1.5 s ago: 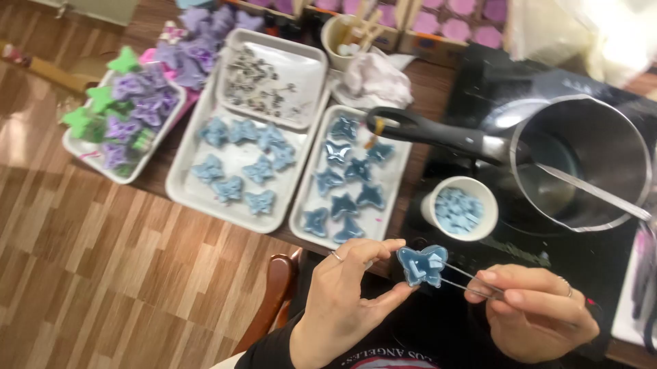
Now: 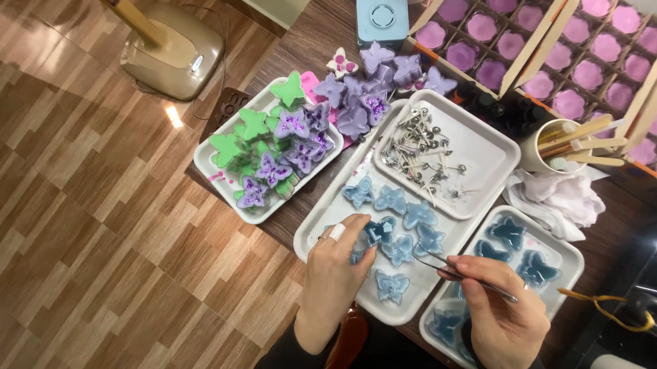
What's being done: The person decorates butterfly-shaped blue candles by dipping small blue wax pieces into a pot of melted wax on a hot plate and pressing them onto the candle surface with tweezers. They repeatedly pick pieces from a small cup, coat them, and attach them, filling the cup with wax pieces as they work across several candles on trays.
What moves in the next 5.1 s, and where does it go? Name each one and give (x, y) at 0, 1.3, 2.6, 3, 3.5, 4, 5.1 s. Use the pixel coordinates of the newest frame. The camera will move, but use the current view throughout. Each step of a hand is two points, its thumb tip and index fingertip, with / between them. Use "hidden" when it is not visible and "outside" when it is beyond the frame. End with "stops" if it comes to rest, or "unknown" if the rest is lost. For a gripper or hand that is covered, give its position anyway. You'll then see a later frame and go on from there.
dark blue butterfly candle topped with wax pieces: (380, 231) (386, 221) (405, 237) stops
plain light blue butterfly candle: (390, 199) (390, 199) (403, 199) (452, 259) outside outside outside
metal tweezers: (464, 275) (461, 260) (472, 263) (522, 318) outside outside outside
left hand: (373, 249)/(366, 217) (376, 245)/(377, 214) (395, 216)/(394, 184) (440, 277)/(437, 240) outside outside outside
right hand: (466, 277)/(464, 267) (464, 267)/(463, 258) (471, 270)/(469, 262) (513, 319)/(513, 311) outside outside outside

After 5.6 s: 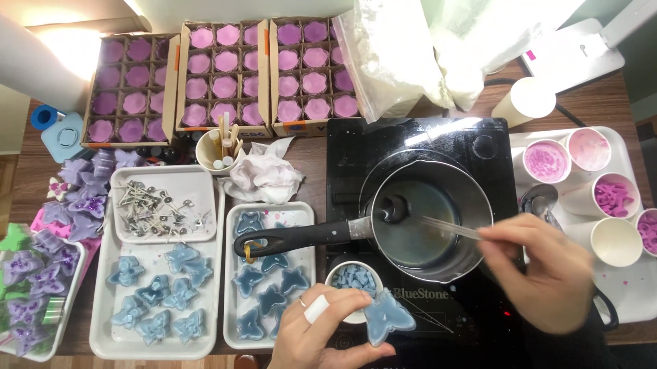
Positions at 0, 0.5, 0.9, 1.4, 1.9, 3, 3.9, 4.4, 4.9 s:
plain light blue butterfly candle: (387, 316) (396, 320) (385, 298) (368, 282) (388, 261) (406, 252) (416, 253) stops
long metal spoon with patterned handle: (438, 223) (451, 247) (458, 203) (443, 242) (477, 223) (508, 248) (506, 272) (509, 264) (528, 243)
left hand: (391, 352)/(363, 299) (400, 355)/(373, 304) (389, 332)/(360, 287) (375, 310)/(345, 268) (395, 296)/(366, 251) (417, 287)/(387, 241) (422, 287)/(395, 239) (422, 288)/(394, 240) (425, 295)/(396, 243)
right hand: (487, 238)/(491, 225) (498, 253)/(488, 242) (507, 211)/(501, 201) (505, 237)/(489, 230) (557, 226)/(536, 225) (631, 257)/(608, 264) (619, 316)/(624, 306) (615, 298)/(605, 301) (617, 280)/(621, 281)

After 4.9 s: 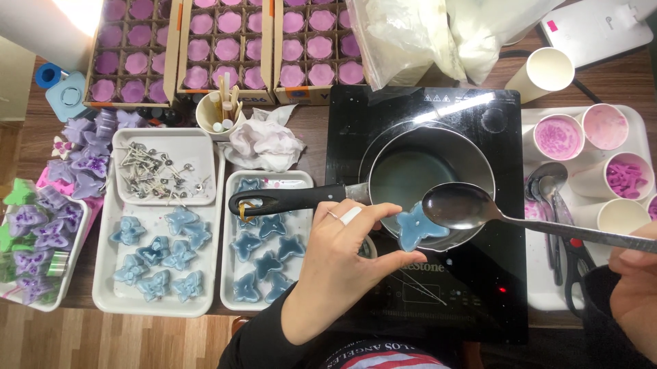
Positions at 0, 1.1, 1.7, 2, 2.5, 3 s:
plain light blue butterfly candle: (418, 225) (413, 223) (403, 226) (402, 225) (399, 223) (394, 221)
long metal spoon with patterned handle: (534, 225) hidden (492, 183) (481, 188) (464, 201) (464, 195)
left hand: (421, 264)/(395, 211) (417, 257)/(390, 209) (408, 260)/(381, 214) (407, 261)/(380, 214) (404, 258)/(376, 213) (399, 255)/(370, 211)

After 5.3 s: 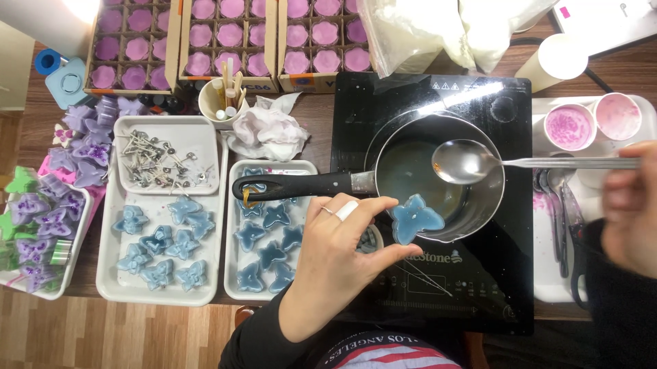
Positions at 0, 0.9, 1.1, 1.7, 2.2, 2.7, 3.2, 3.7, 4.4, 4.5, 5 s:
plain light blue butterfly candle: (415, 217) (407, 247) (405, 255) (401, 264) (403, 266) (404, 265) (404, 269) (406, 294) (390, 293) (388, 290) (388, 283)
long metal spoon with patterned handle: (534, 163) (456, 181) (450, 186) stops
left hand: (418, 254)/(392, 204) (411, 285)/(381, 234) (408, 293)/(378, 241) (404, 301)/(375, 248) (405, 304)/(376, 250) (408, 302)/(380, 249) (406, 307)/(377, 255) (404, 334)/(380, 283) (394, 325)/(368, 284) (393, 321)/(368, 284) (396, 311)/(369, 279)
right hand: (642, 182)/(615, 177) (512, 188)/(512, 178) (511, 195)/(516, 182) (529, 205)/(543, 190) (544, 214)/(563, 201) (549, 220)/(570, 212) (545, 238)/(566, 230) (434, 307)/(438, 279) (411, 305)/(411, 285) (409, 302)/(409, 282) (408, 292)/(408, 275)

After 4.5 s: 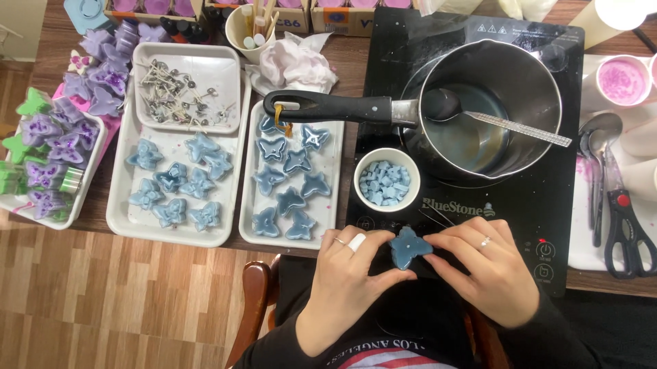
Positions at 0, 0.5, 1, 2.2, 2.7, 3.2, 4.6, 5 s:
metal tweezers: (438, 216) (438, 216) (438, 216) (438, 216) (438, 216) (438, 216) (482, 222) (497, 253)
white paper cup of blue wax pieces: (386, 180) (386, 180) (386, 180) (386, 180) (386, 180) (386, 180) (382, 194) (365, 214)
left hand: (413, 278)/(389, 238) (415, 270)/(389, 235) (416, 269)/(388, 233) (401, 254)/(399, 225) (401, 267)/(393, 234) (402, 271)/(393, 244) (394, 220)/(369, 163) (402, 232)/(351, 188)
right hand: (428, 261)/(431, 240) (428, 252)/(429, 235) (428, 249)/(429, 232) (418, 268)/(426, 250) (430, 253)/(432, 241) (430, 239)/(432, 225) (479, 230)/(487, 212) (496, 249)/(513, 234)

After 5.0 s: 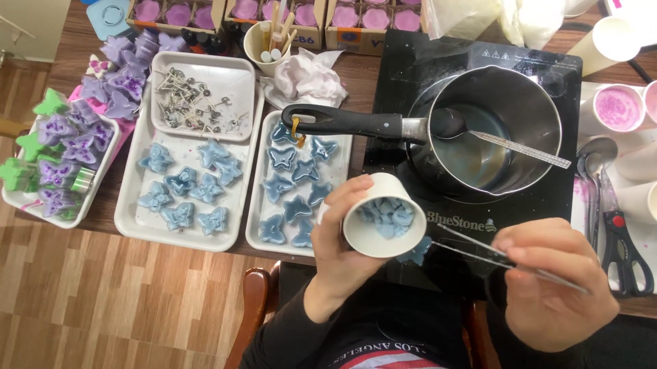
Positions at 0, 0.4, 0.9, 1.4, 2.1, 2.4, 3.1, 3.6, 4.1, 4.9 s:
metal tweezers: (505, 259) (468, 255) (446, 239) (403, 229) (421, 235) (422, 237) (432, 240) (438, 241) (448, 257) (438, 249)
white paper cup of blue wax pieces: (382, 217) (392, 220) (384, 213) (389, 219) (401, 238) (389, 219) (392, 221) (394, 227) (393, 233) (382, 226)
left hand: (411, 239)/(366, 194) (406, 236)/(375, 204) (393, 226)/(395, 211) (399, 235)/(376, 203) (412, 255)/(381, 201) (395, 236)/(381, 203) (398, 236)/(385, 208) (404, 241)/(371, 205) (402, 247)/(367, 204) (400, 238)/(355, 216)
right hand: (503, 257)/(519, 243) (462, 245)/(474, 241) (432, 235)/(437, 228) (407, 239)/(415, 232) (442, 271)/(448, 259) (439, 251)/(450, 242) (398, 237)/(409, 230) (433, 241)/(445, 231) (459, 257)/(473, 243) (442, 246)/(454, 237)

